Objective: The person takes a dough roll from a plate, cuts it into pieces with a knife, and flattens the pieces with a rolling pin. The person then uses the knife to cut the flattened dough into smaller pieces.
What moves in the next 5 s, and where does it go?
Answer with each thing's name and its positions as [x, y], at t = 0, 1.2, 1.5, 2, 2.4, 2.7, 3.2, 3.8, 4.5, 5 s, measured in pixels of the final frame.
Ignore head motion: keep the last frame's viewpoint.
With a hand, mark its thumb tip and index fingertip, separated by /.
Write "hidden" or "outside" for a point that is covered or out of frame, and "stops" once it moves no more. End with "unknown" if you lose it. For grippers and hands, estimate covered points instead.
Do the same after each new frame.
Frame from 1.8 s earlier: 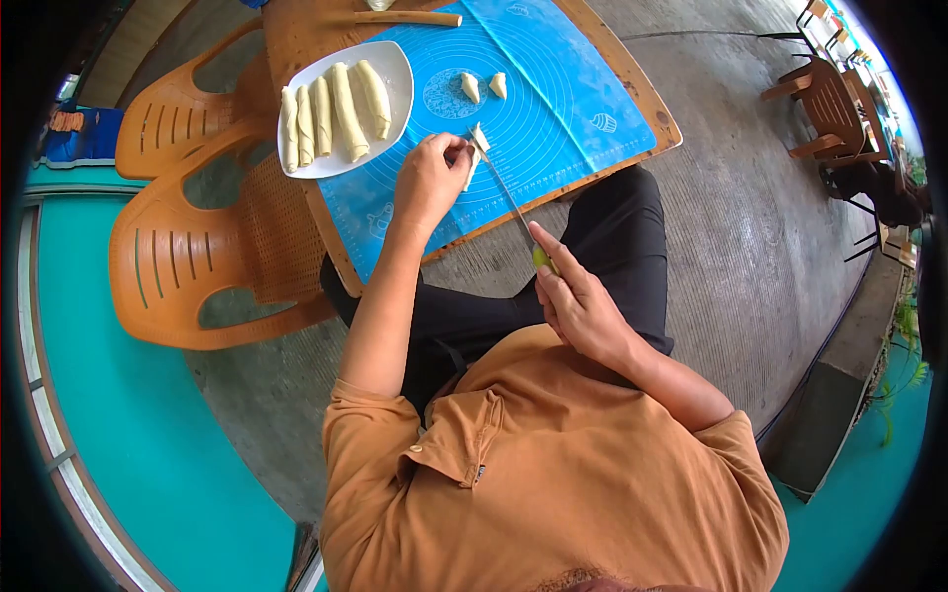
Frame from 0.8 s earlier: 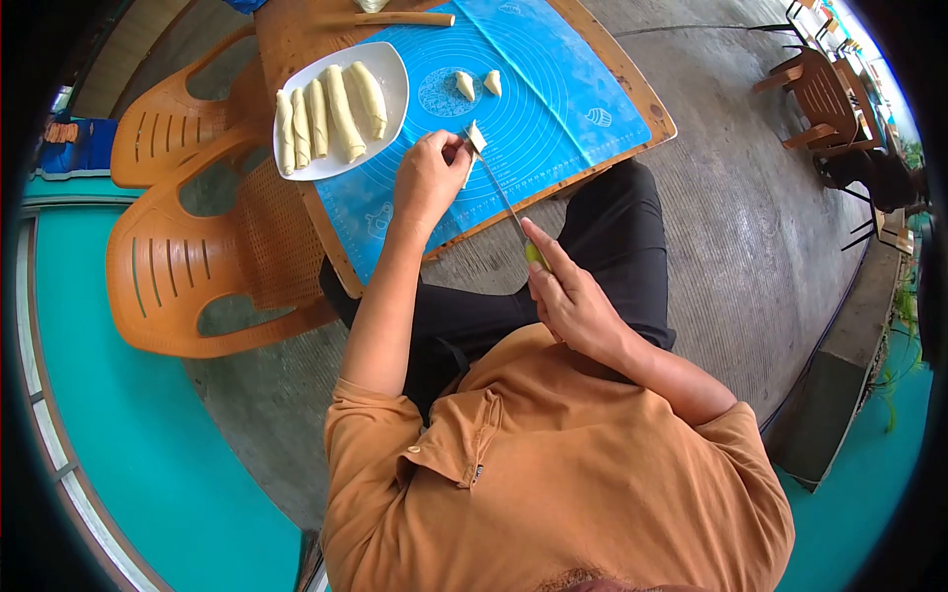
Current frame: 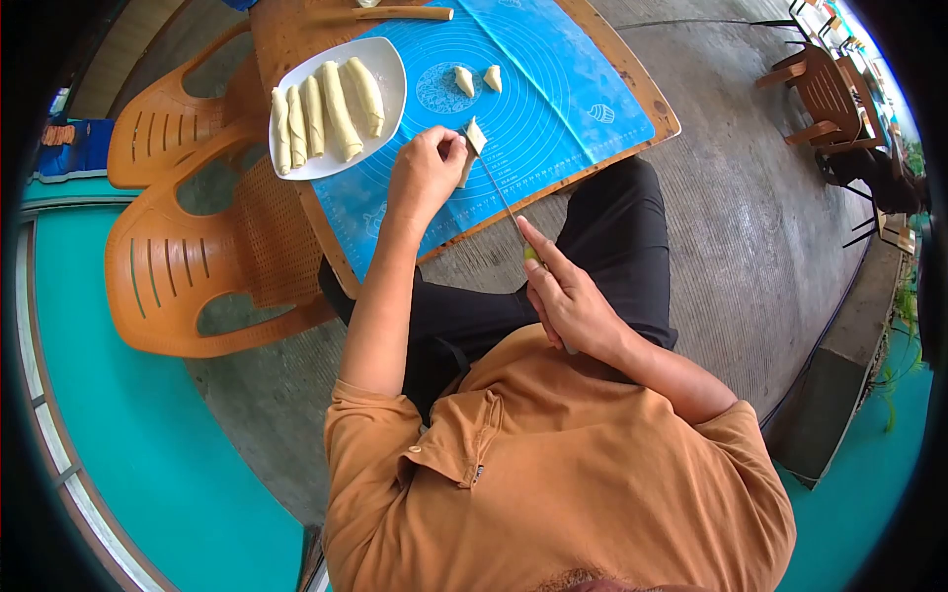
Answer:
knife with green and grey handle: [514, 221] [517, 222] [522, 218] [536, 215] [540, 219] [539, 222] [550, 222] [525, 226] [538, 222] [570, 210]
left hand: [465, 135]/[456, 142] [471, 131]/[450, 129] [471, 151]/[454, 139] [476, 149]/[455, 145] [472, 147]/[456, 143] [470, 148]/[456, 141] [467, 151]/[457, 135] [471, 147]/[456, 141] [463, 145]/[454, 146] [494, 131]/[461, 135]
right hand: [530, 264]/[521, 221] [531, 262]/[527, 218] [537, 257]/[531, 215] [552, 249]/[540, 206] [565, 238]/[546, 214] [564, 238]/[542, 214] [573, 242]/[551, 212] [540, 252]/[528, 219] [554, 249]/[541, 218] [591, 228]/[568, 195]

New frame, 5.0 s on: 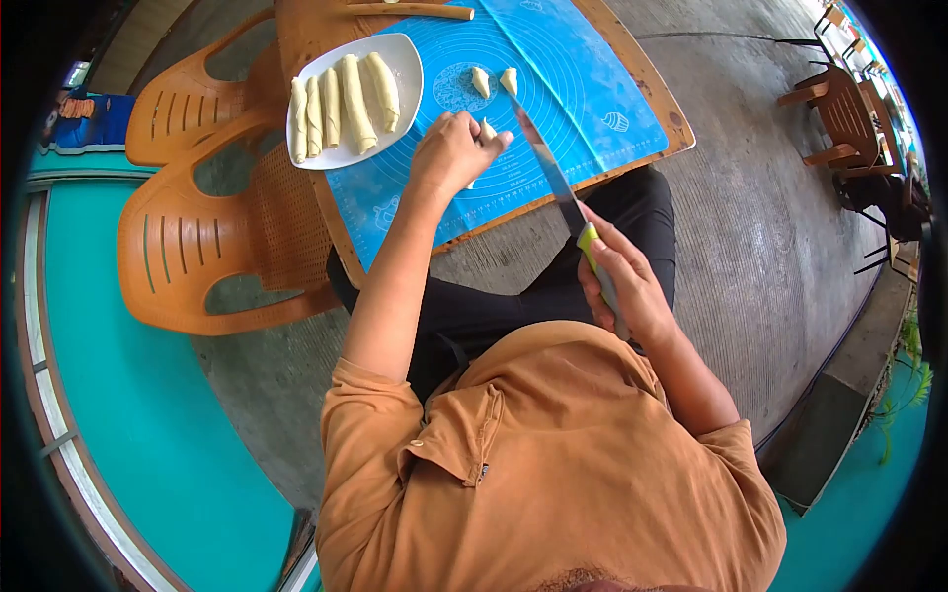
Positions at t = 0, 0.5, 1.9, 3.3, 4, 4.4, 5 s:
knife with green and grey handle: [575, 216] [604, 210] [630, 201] [504, 260] stops
diamond-shaped dough piece: [489, 132] [485, 127] [536, 119] stops
left hand: [507, 133]/[474, 135] [497, 129]/[469, 112] [547, 119]/[532, 111] [467, 157]/[460, 155] [465, 159]/[461, 160] [464, 161]/[460, 163] [462, 146]/[454, 151]
right hand: [593, 236]/[574, 201] [624, 229]/[603, 196] [648, 224]/[627, 190] [517, 293]/[511, 251] [510, 291]/[507, 250] [503, 291]/[504, 254] [499, 292]/[508, 252]

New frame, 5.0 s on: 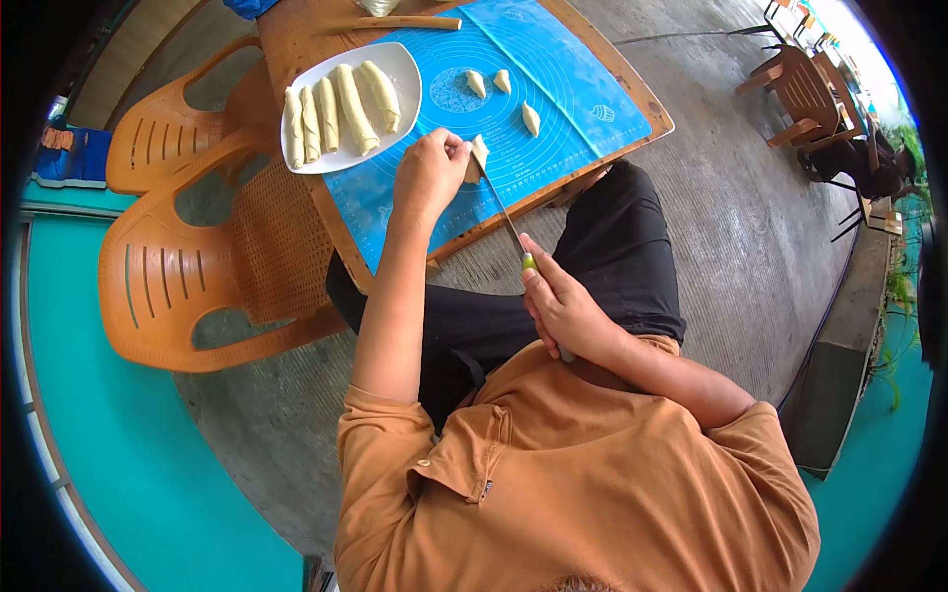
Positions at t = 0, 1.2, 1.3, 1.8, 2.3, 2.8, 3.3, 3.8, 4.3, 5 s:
knife with green and grey handle: [517, 243] [515, 250] [513, 252] [520, 245] [539, 237] [552, 230] [543, 234] [530, 239] [529, 245] [542, 234]
left hand: [467, 140]/[457, 147] [470, 154]/[453, 151] [474, 163]/[457, 150] [475, 172]/[461, 152] [470, 174]/[460, 153] [469, 173]/[461, 152] [468, 171]/[461, 153] [472, 162]/[462, 151] [472, 161]/[462, 151] [471, 153]/[457, 149]
right hand: [523, 273]/[522, 237] [526, 270]/[521, 236] [527, 273]/[521, 237] [540, 267]/[531, 232] [568, 248]/[552, 220] [589, 227]/[564, 214] [579, 233]/[551, 219] [557, 243]/[538, 225] [543, 260]/[535, 227] [572, 237]/[549, 215]

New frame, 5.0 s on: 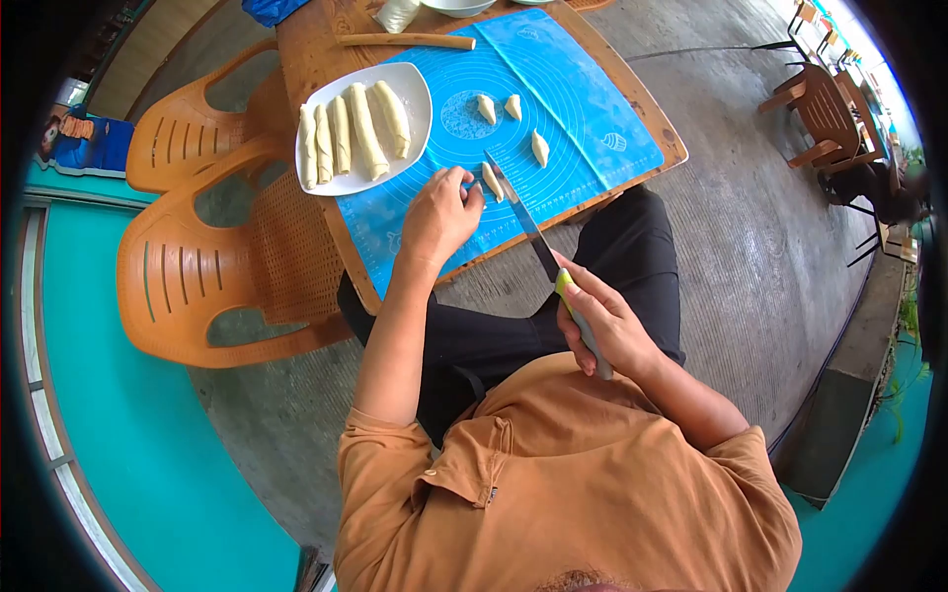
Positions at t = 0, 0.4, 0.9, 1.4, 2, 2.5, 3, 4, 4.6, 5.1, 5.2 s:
knife with green and grey handle: [548, 262] [609, 126] [575, 67] stops
wooden rolling pin: [406, 40] [406, 40] [406, 40] [403, 39] [402, 22] [545, 110] [547, 142] [536, 146] [535, 146] [532, 137] [531, 136]
left hand: [478, 184]/[465, 178] [465, 171]/[455, 176] [389, 186]/[387, 188] [469, 206]/[444, 187] [489, 198]/[460, 183] [471, 145]/[456, 125] [490, 156]/[490, 126] [492, 155]/[491, 136] [490, 146]/[488, 135] [484, 131]/[479, 129] [485, 128]/[480, 128]
right hand: [568, 279]/[550, 253] [617, 158]/[626, 127] [593, 85]/[587, 65] [445, 50]/[436, 27] [429, 28]/[423, 18] [613, 135]/[601, 104] [606, 150]/[592, 126] [596, 141]/[578, 123] [594, 140]/[575, 118] [587, 126]/[570, 108] [586, 124]/[570, 106]

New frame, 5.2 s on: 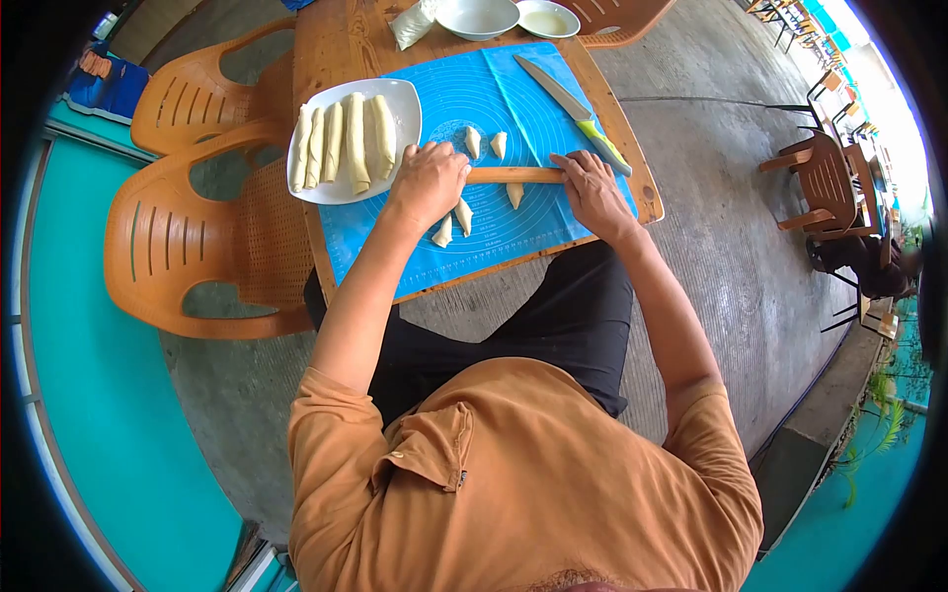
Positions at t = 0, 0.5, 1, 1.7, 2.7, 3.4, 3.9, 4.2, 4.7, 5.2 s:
wooden rolling pin: [511, 175] [511, 167] [513, 182] [512, 195] [513, 187] [509, 177] [510, 167] [510, 165] [513, 184] [514, 198]
left hand: [465, 164]/[462, 161] [476, 173]/[470, 158] [474, 187]/[471, 172] [466, 201]/[472, 188] [473, 183]/[467, 185] [471, 164]/[465, 168] [477, 163]/[468, 158] [478, 177]/[475, 158] [476, 186]/[478, 175] [475, 194]/[475, 189]
right hand: [565, 174]/[553, 153] [556, 168]/[547, 147] [557, 190]/[549, 170] [563, 207]/[552, 184] [551, 188]/[549, 169] [548, 164]/[554, 163] [544, 141]/[551, 143] [547, 168]/[539, 149] [552, 194]/[545, 173] [556, 223]/[548, 195]

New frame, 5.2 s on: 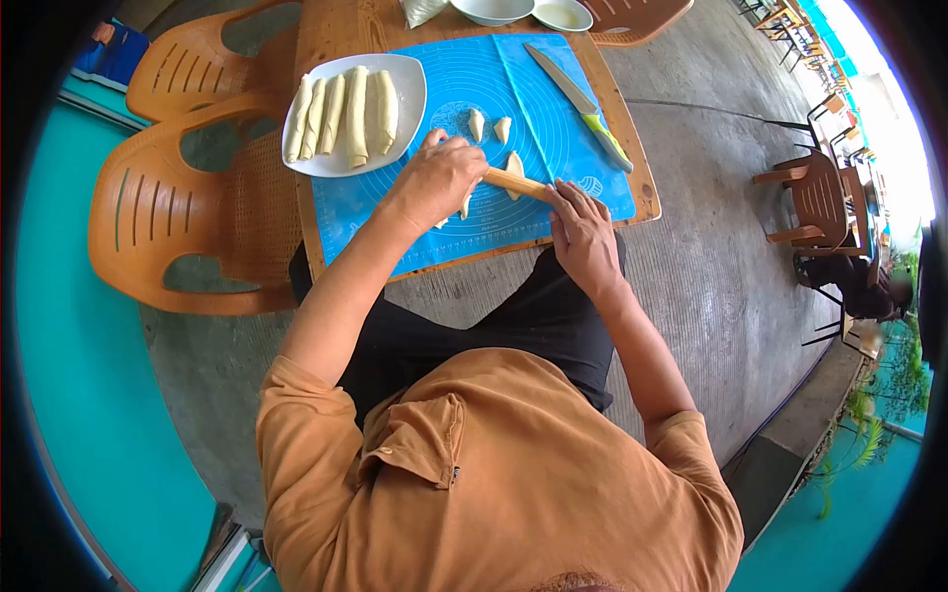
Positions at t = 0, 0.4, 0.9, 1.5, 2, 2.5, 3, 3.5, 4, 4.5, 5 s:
wooden rolling pin: [515, 184] [517, 191] [516, 198] [518, 174] [507, 182] [561, 170] [566, 167] [562, 165] [531, 182] [518, 195] [521, 184]
left hand: [475, 176]/[476, 171] [477, 179]/[474, 178] [476, 187]/[477, 182] [462, 176]/[457, 167] [502, 230]/[490, 231] [529, 202]/[506, 202] [520, 201]/[508, 198] [529, 216]/[515, 190] [525, 223]/[510, 197] [496, 217]/[480, 204] [482, 232]/[469, 217]
right hand: [556, 212]/[550, 183] [556, 219]/[547, 194] [548, 217]/[546, 195] [564, 209]/[566, 186] [548, 227]/[544, 197] [586, 223]/[594, 194] [588, 219]/[597, 191] [585, 217]/[595, 189] [572, 221]/[571, 193] [560, 232]/[554, 204] [562, 230]/[557, 202]

